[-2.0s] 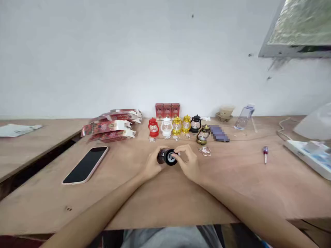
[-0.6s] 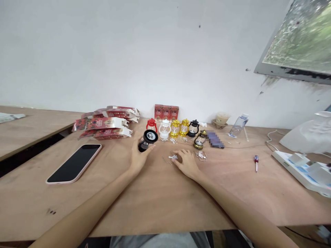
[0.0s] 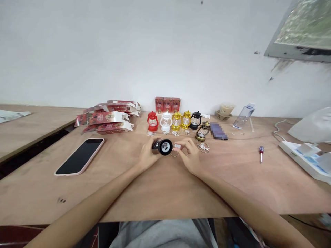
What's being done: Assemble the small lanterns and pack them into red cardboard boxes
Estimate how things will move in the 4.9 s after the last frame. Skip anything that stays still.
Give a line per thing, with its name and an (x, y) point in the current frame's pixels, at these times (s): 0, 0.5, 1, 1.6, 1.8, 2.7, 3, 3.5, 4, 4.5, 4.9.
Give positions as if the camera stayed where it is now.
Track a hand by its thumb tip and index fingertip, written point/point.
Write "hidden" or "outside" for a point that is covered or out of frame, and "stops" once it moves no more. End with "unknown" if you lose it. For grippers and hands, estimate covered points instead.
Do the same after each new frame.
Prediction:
small black lantern: (162, 146) (166, 150) (166, 149) (167, 150) (167, 150) (166, 150) (168, 149) (167, 149) (167, 152) stops
silver button battery: (177, 146) (174, 150) (171, 151) (171, 153) (171, 153) (171, 152) (172, 151) (171, 152) hidden hidden hidden
left hand: (166, 152)/(162, 140) (167, 156)/(166, 143) (166, 154)/(164, 143) (168, 156)/(165, 144) (167, 155)/(165, 144) (167, 156)/(165, 144) (165, 156)/(165, 143) (167, 156)/(165, 143) (164, 155)/(166, 142) (167, 156)/(168, 145) (168, 156)/(167, 145)
right hand: (176, 148)/(175, 145) (174, 154)/(174, 149) (175, 155)/(169, 154) (174, 156)/(173, 160) (174, 156)/(173, 160) (174, 155)/(172, 156) (174, 153)/(174, 146) (175, 153)/(174, 153) (170, 158)/(170, 148) (170, 156)/(169, 148) (173, 151)/(170, 145)

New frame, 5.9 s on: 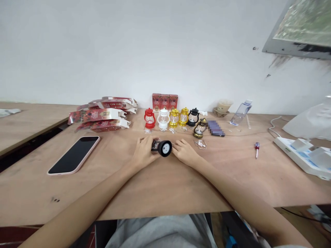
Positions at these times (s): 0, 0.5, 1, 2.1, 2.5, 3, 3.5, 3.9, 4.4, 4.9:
small white battery cover: (172, 146) (175, 146) (171, 145) (170, 146) (170, 146) (170, 146) (170, 146) (166, 143) stops
right hand: (172, 150)/(172, 152) (176, 145)/(171, 144) (176, 146)/(171, 144) (175, 147)/(170, 148) (175, 148)/(169, 148) (176, 147)/(171, 147) (175, 148)/(169, 147) (173, 149)/(166, 141) (168, 152)/(166, 139) (168, 153)/(166, 138)

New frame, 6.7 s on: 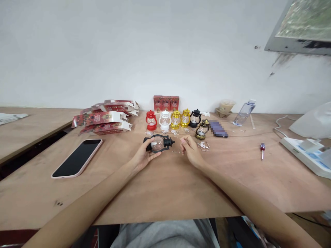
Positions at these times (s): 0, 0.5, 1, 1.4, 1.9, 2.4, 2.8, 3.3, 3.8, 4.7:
small black lantern: (158, 143) (161, 145) (162, 146) (163, 146) (161, 144) (161, 141) (161, 140) (159, 141) (158, 138) (183, 139)
left hand: (155, 139)/(157, 139) (156, 140)/(161, 141) (157, 140)/(164, 141) (158, 140)/(164, 143) (156, 140)/(162, 139) (162, 143)/(154, 139) (161, 141)/(155, 137) (157, 139)/(154, 138) (154, 139)/(153, 138) (157, 142)/(154, 137)
right hand: (181, 139)/(182, 143) (180, 140)/(181, 143) (181, 140)/(181, 143) (179, 141)/(180, 144) (178, 141)/(179, 143) (180, 139)/(178, 143) (180, 137)/(180, 143) (181, 136)/(180, 140) (167, 163)/(156, 151) (177, 142)/(183, 134)

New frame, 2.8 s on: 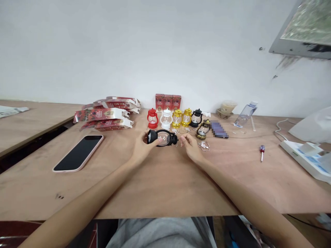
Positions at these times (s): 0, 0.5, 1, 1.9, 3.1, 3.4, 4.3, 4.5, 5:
small black lantern: (162, 138) (160, 139) (159, 136) (184, 138) stops
red cardboard lantern box: (100, 115) (100, 115) (100, 115) (100, 115) (153, 123) (154, 137) (158, 144) (158, 144) (158, 140)
left hand: (163, 139)/(157, 135) (159, 137)/(155, 136) (155, 137)/(155, 136) (158, 140)/(155, 136) (151, 143)/(159, 138) (163, 149)/(168, 144) (158, 154)/(161, 154) (156, 154)/(160, 153) (158, 154)/(159, 156)
right hand: (181, 136)/(181, 142) (182, 135)/(181, 139) (168, 161)/(157, 149) (179, 141)/(184, 134) (171, 159)/(171, 148) (174, 157)/(172, 143) (178, 152)/(169, 147) (174, 154)/(168, 149) (177, 153)/(169, 150)

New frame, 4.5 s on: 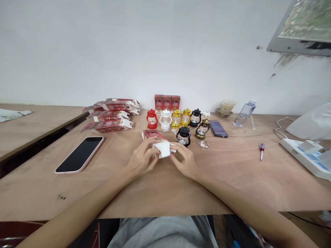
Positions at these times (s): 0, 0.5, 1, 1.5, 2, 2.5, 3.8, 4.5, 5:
red cardboard lantern box: (157, 144) (156, 140) (155, 145) (159, 144) (151, 147) (153, 146) (163, 139) (157, 139) (157, 140)
left hand: (156, 154)/(159, 153) (157, 154)/(157, 156) (158, 154)/(162, 151) (163, 157)/(166, 150) (160, 156)/(164, 152) (164, 158)/(166, 144) (167, 172)/(168, 153) (160, 150)/(147, 124) (158, 151)/(145, 124)
right hand: (173, 154)/(167, 149) (175, 153)/(168, 150) (172, 156)/(166, 146) (171, 153)/(170, 144) (168, 160)/(165, 152) (168, 154)/(172, 151) (164, 161)/(166, 148) (177, 153)/(173, 146) (180, 141)/(184, 128)

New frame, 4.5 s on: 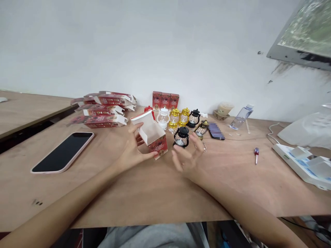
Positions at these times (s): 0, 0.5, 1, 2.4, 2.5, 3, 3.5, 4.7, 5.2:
small black lantern: (182, 138) (180, 139) (155, 129) (157, 142) (157, 142) (157, 142) hidden hidden hidden
red cardboard lantern box: (155, 139) (153, 139) (152, 151) (159, 151) (158, 151) (159, 158) (157, 158) (189, 96) (179, 102)
left hand: (157, 151)/(144, 122) (155, 152)/(142, 122) (158, 153)/(153, 128) (157, 157)/(156, 129) (156, 156)/(156, 131) (154, 156)/(161, 143) (154, 154)/(155, 139) (157, 159)/(160, 147) (156, 160)/(160, 147)
right hand: (174, 154)/(171, 147) (178, 142)/(183, 129) (167, 121)/(172, 97) (165, 135)/(156, 139) (174, 123)/(161, 123) (163, 137)/(158, 124) (165, 142)/(152, 136) (192, 99)/(191, 87) (183, 104)/(183, 96)

